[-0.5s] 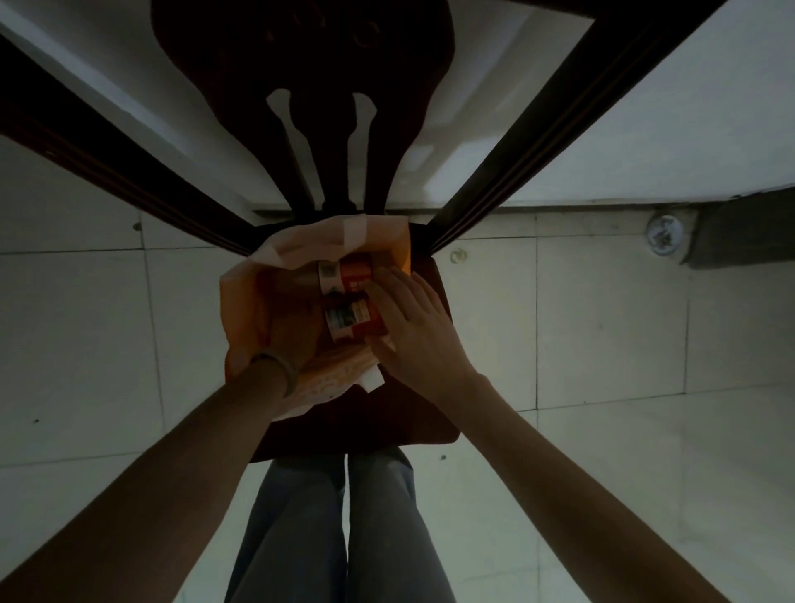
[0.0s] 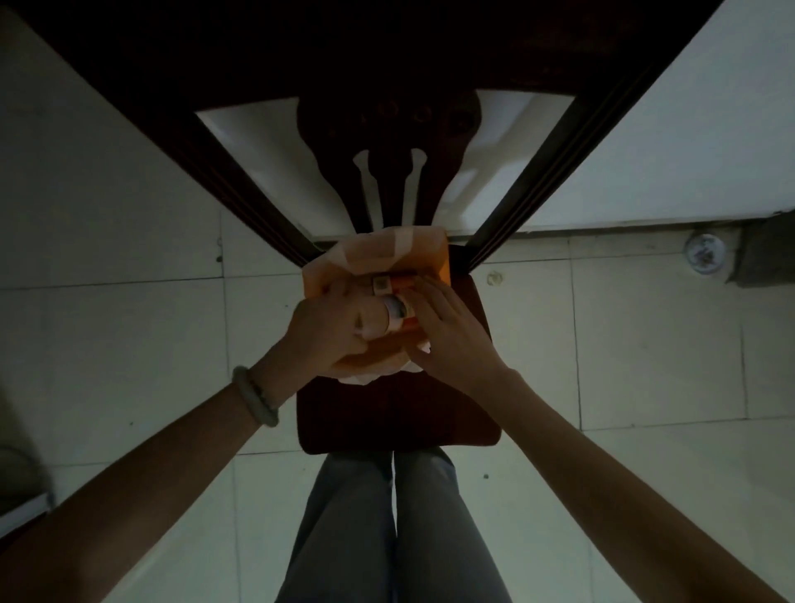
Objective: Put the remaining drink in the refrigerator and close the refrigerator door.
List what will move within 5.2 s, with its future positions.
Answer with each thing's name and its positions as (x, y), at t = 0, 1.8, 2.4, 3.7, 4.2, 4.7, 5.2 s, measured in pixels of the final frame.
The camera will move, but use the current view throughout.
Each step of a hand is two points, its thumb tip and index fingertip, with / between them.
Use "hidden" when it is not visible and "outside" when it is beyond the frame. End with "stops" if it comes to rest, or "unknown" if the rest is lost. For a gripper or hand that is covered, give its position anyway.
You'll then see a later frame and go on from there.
red-capped water bottle: (379, 315) (485, 287) (479, 308) hidden hidden hidden outside
red-capped water bottle: (383, 285) (388, 307) (367, 320) hidden hidden hidden outside
left hand: (367, 337)/(361, 296) (385, 308)/(372, 296) (359, 336)/(339, 289) unknown
right hand: (404, 339)/(406, 292) (468, 313)/(493, 275) (462, 359)/(492, 296) unknown

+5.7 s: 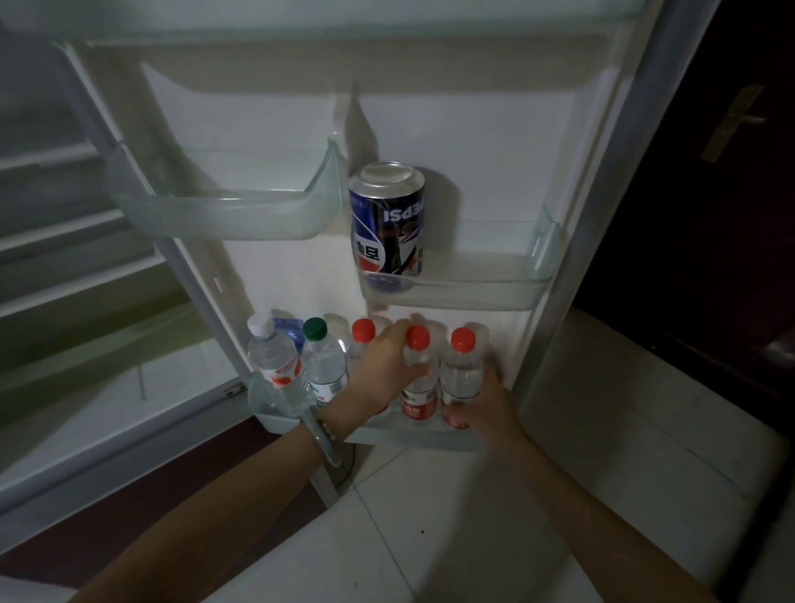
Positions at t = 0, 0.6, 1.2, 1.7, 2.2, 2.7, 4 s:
red-capped water bottle: (461, 379) (466, 398) (466, 398) (466, 398) (466, 398) hidden hidden
upper refrigerator door: (379, 193) (379, 193) (377, 210) (362, 238) (389, 339) outside outside
left hand: (427, 363)/(419, 327) (457, 446)/(467, 408) (500, 468)/(489, 422) (479, 523)/(475, 473) outside outside outside
right hand: (439, 415)/(459, 365) (477, 421)/(489, 383) (567, 469)/(577, 409) (632, 528)/(631, 455) (548, 582)/(546, 477) outside outside

